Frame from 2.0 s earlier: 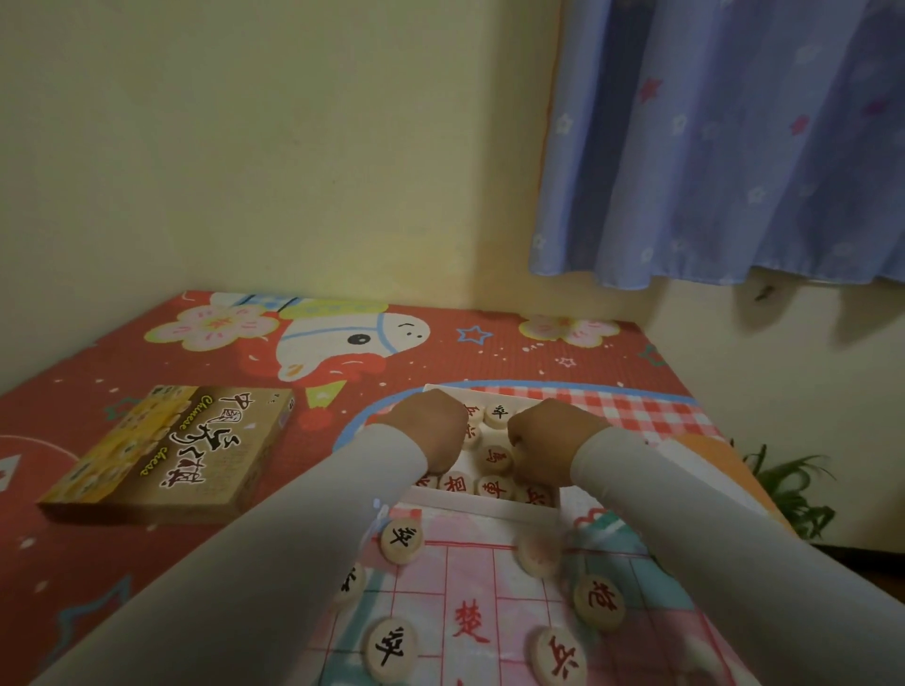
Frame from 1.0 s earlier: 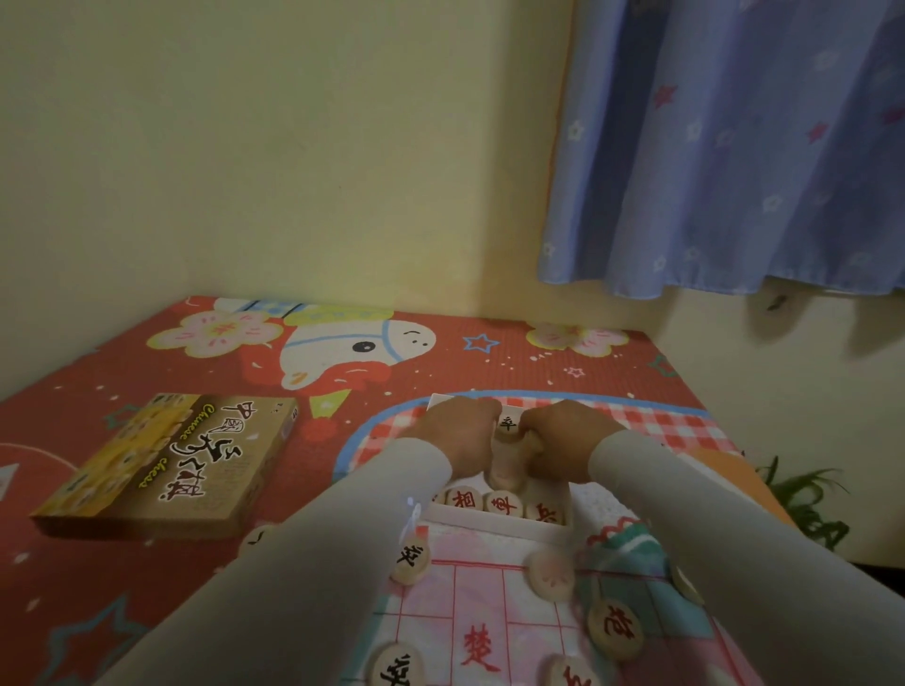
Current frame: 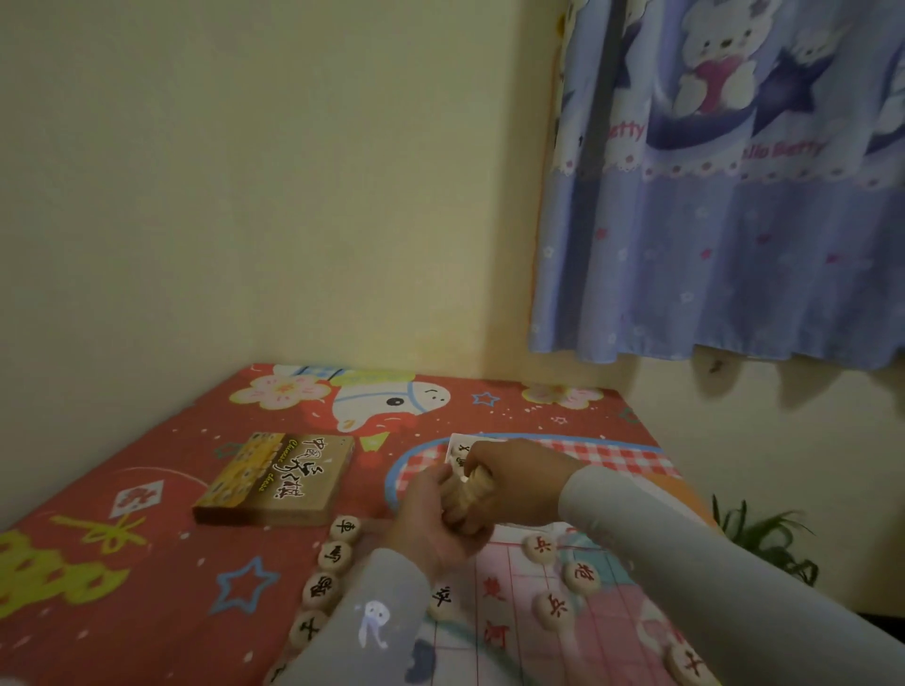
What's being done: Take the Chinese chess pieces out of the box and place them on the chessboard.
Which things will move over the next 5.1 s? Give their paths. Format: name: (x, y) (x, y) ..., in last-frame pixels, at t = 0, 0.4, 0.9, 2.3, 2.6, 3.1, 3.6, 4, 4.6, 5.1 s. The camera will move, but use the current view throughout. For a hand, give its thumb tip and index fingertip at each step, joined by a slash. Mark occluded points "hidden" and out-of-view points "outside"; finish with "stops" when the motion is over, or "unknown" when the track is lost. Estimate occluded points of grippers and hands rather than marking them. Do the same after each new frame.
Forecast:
round wooden chess piece, red 士: hidden hidden (460, 518) outside outside hidden hidden hidden outside outside
round wooden chess piece, black 車: hidden hidden hidden (505, 570) (545, 607) (590, 637) (608, 624) (532, 619) outside outside
round wooden chess piece, black 卒: hidden hidden hidden hidden hidden hidden (556, 663) (437, 607) (177, 651) outside
handful of round wooden chess pieces: (461, 495) (473, 544) (463, 559) (510, 598) (549, 635) (591, 671) (558, 675) (439, 601) (183, 639) outside
left hand: (462, 469)/(475, 475) (481, 528)/(508, 525) (463, 511)/(478, 518) (519, 542)/(544, 559) (562, 579)/(590, 598) (600, 606)/(627, 624) (571, 604)/(597, 612) (449, 549)/(470, 568) (190, 583)/(172, 619) (158, 643)/(145, 674)
right hand: (468, 508)/(466, 474) (468, 570)/(469, 538) (446, 517)/(450, 506) outside outside outside (605, 648)/(625, 640) (518, 627)/(530, 625) outside outside

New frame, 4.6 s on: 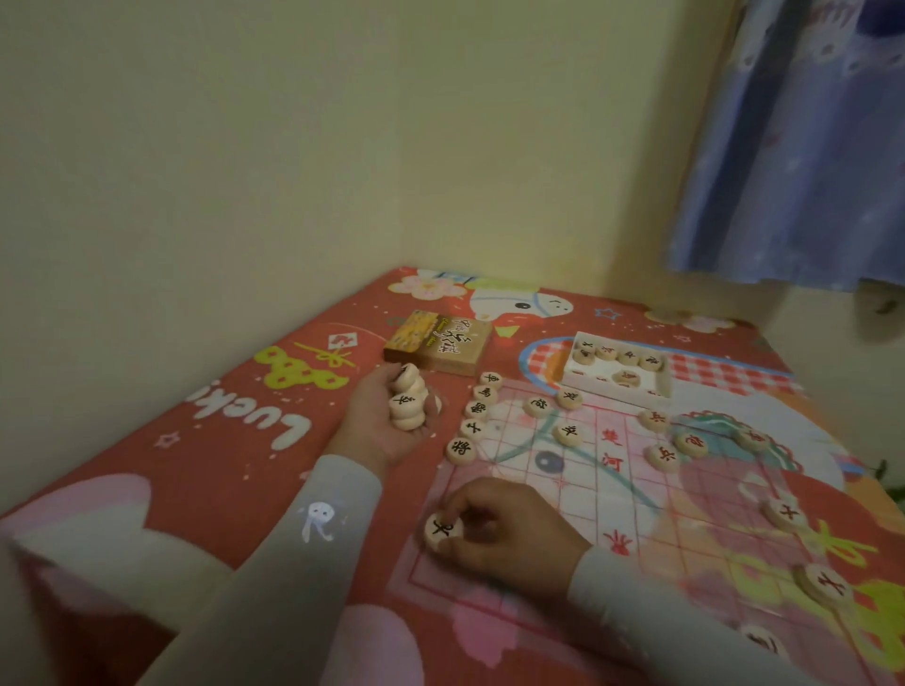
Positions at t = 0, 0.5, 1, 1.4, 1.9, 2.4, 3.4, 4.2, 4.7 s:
round wooden chess piece, black 車: (444, 529) (401, 581) (402, 581) (402, 581) (402, 581) (402, 581) (402, 581) hidden hidden
round wooden chess piece, black 象: hidden hidden (486, 434) (500, 439) (485, 467) (445, 474) (438, 501) stops
round wooden chess piece, red 馬: hidden hidden hidden hidden hidden hidden (460, 452) (653, 459) (791, 469)
round wooden chess piece, black 卒: (406, 403) (390, 430) (447, 467) (434, 447) (403, 438) (390, 446) (426, 470) (516, 455) (564, 442)
round wooden chess piece, red 帥: hidden hidden hidden hidden hidden hidden hidden (532, 444) (578, 431)
handful of round wooden chess pieces: (409, 397) (391, 425) (444, 476) (437, 445) (406, 438) (392, 447) (422, 477) (518, 458) (566, 445)
left hand: (410, 368)/(405, 383) (400, 392)/(397, 403) (493, 429)/(495, 441) (451, 407)/(463, 425) (419, 407)/(425, 418) (406, 414)/(413, 423) (470, 438)/(471, 441) (542, 415)/(557, 437) (593, 413)/(602, 429)
right hand: (440, 544)/(444, 528) (403, 582)/(405, 565) (468, 443)/(474, 411) (489, 449)/(495, 416) (484, 482)/(478, 455) (437, 479)/(447, 472) (449, 456)/(454, 429) (643, 460)/(649, 443) (786, 461)/(794, 460)

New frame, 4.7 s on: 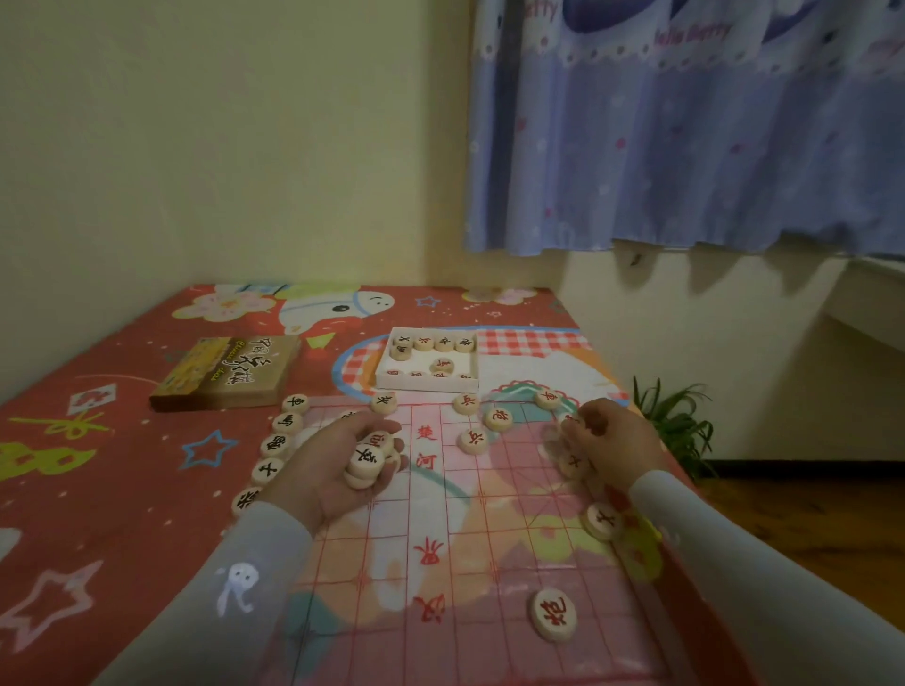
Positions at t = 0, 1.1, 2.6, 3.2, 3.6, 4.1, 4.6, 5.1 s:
round wooden chess piece, black 卒: (366, 458) (407, 466) (368, 488) (368, 492) stops
round wooden chess piece, black 卒: hidden (403, 488) (288, 499) (335, 509) (339, 487) (360, 571) (359, 582) (359, 582)
round wooden chess piece, red 帥: (379, 443) (415, 447) (288, 474) (316, 468) (335, 464) (266, 489) (326, 518) (389, 503)
round wooden chess piece, red 兵: hidden hidden hidden hidden hidden (288, 497) (337, 491) (335, 485)
handful of round wooden chess pieces: (369, 461) (409, 468) (287, 488) hidden hidden hidden hidden hidden
left hand: (392, 419)/(403, 433) (408, 421)/(432, 439) (275, 433)/(309, 455) (325, 433)/(365, 454) (321, 429)/(365, 445) (259, 446)/(290, 463) (337, 507)/(349, 480) (337, 464)/(348, 464)
right hand: (569, 416)/(577, 411) (434, 444)/(434, 424) (357, 496)/(361, 484) (319, 521)/(320, 506) (351, 466)/(340, 457) (355, 600)/(356, 584) (352, 532)/(357, 515) (373, 522)/(383, 473)

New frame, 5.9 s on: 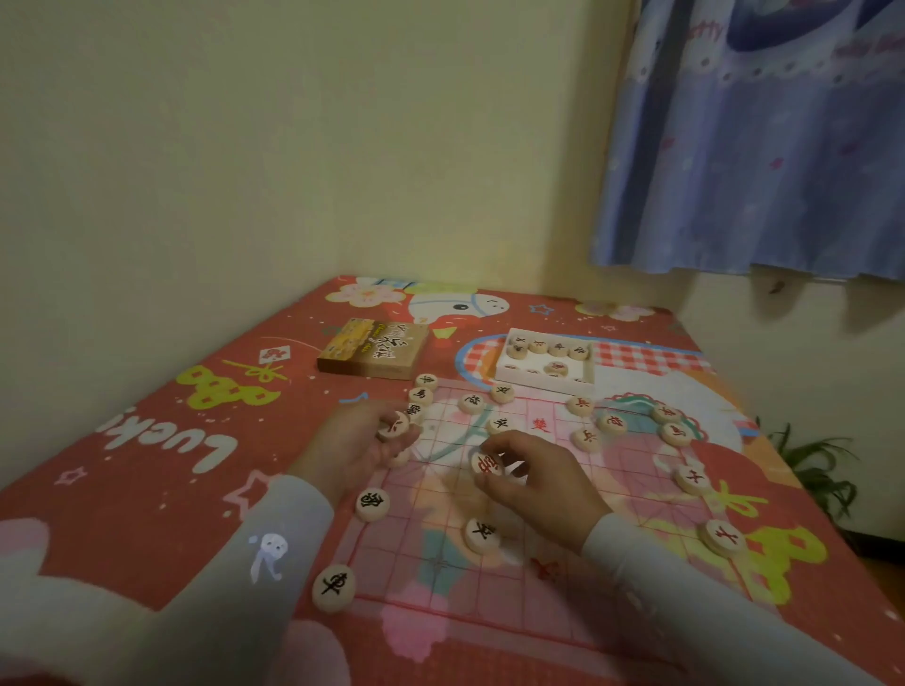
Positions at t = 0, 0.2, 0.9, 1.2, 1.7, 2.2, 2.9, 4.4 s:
round wooden chess piece, red 帥: (488, 464) (572, 457) (712, 502) (713, 503) (715, 506) (718, 508) (718, 508) hidden
round wooden chess piece, red 兵: (393, 426) (424, 432) (532, 453) (578, 461) (610, 461) (606, 471) (603, 498) hidden
left hand: (403, 418)/(415, 412) (482, 439)/(486, 424) (597, 489)/(602, 451) (599, 493)/(603, 451) (624, 491)/(632, 430) (528, 383)/(523, 373) (532, 357)/(527, 355) (530, 349)/(534, 339)
right hand: (479, 474)/(480, 451) (565, 462)/(565, 447) (695, 500)/(709, 499) (693, 473)/(702, 482) (597, 458)/(614, 452) (590, 464)/(601, 457) (576, 356)/(579, 362) (567, 346)/(564, 339)

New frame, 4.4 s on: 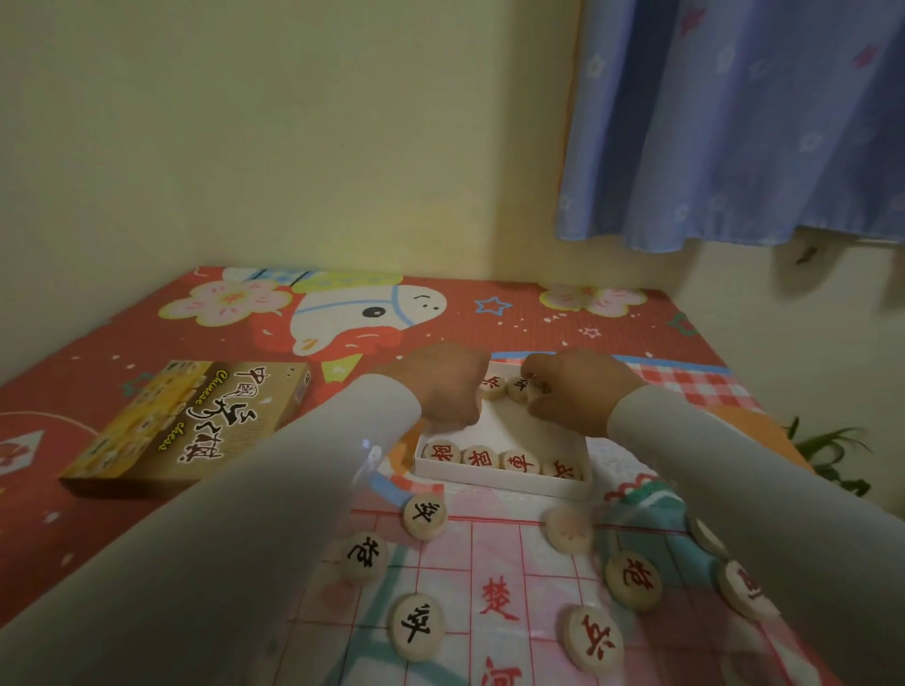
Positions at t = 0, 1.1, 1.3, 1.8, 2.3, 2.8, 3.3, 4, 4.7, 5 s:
left hand: (470, 405)/(476, 385) (431, 429)/(450, 424) (446, 437)/(458, 425) (490, 457)/(487, 439) (448, 439)/(456, 441) (467, 436)/(473, 427) (468, 437)/(477, 426) (472, 436)/(488, 410) (499, 423)/(506, 395) (469, 346)/(474, 365)
right hand: (531, 394)/(525, 378) (522, 432)/(500, 418) (532, 430)/(511, 413) (512, 427)/(495, 415) (561, 466)/(540, 452) (551, 474)/(539, 457) (549, 468)/(526, 452) (538, 448)/(512, 423) (539, 438)/(518, 420) (523, 400)/(512, 376)

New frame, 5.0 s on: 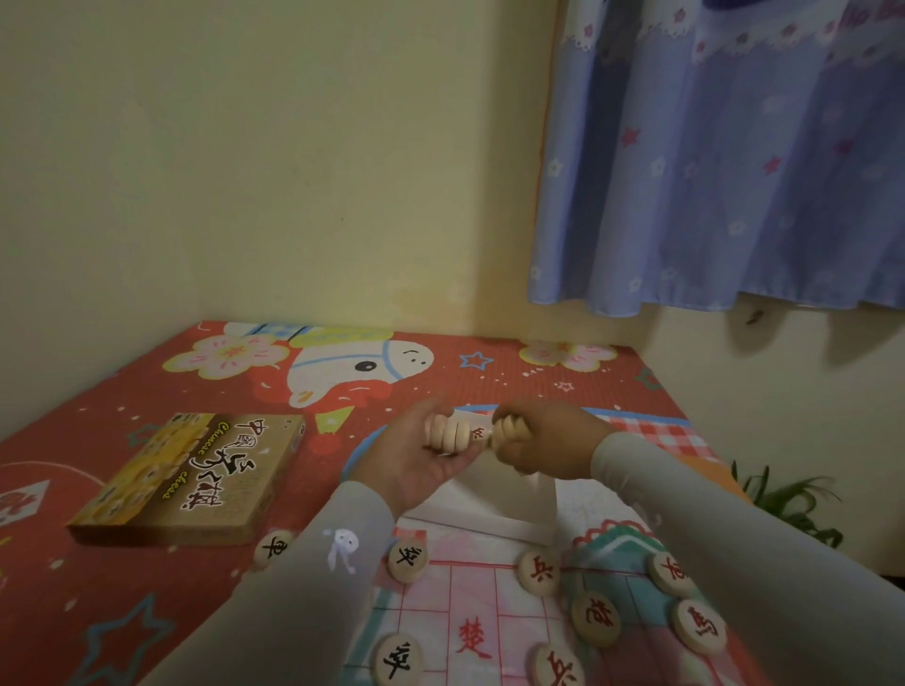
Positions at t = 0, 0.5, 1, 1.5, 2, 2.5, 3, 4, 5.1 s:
handful of round wooden chess pieces: (448, 434) (462, 438) (472, 431) (468, 428) (453, 425) (454, 423) (452, 428) (396, 418) (276, 565)
round wooden chess piece, black character: hidden hidden hidden hidden hidden hidden hidden (473, 429) outside
left hand: (451, 401)/(454, 418) (468, 416)/(491, 419) (469, 425)/(493, 409) (466, 420)/(485, 406) (451, 409)/(475, 402) (449, 400)/(474, 398) (433, 402)/(456, 407) (379, 397)/(395, 407) (252, 525)/(290, 511)
right hand: (497, 450)/(488, 428) (461, 455)/(442, 424) (456, 438)/(447, 402) (454, 417)/(449, 373) (448, 431)/(432, 385) (446, 424)/(434, 386) (497, 378)/(483, 360) (472, 431)/(470, 431) outside

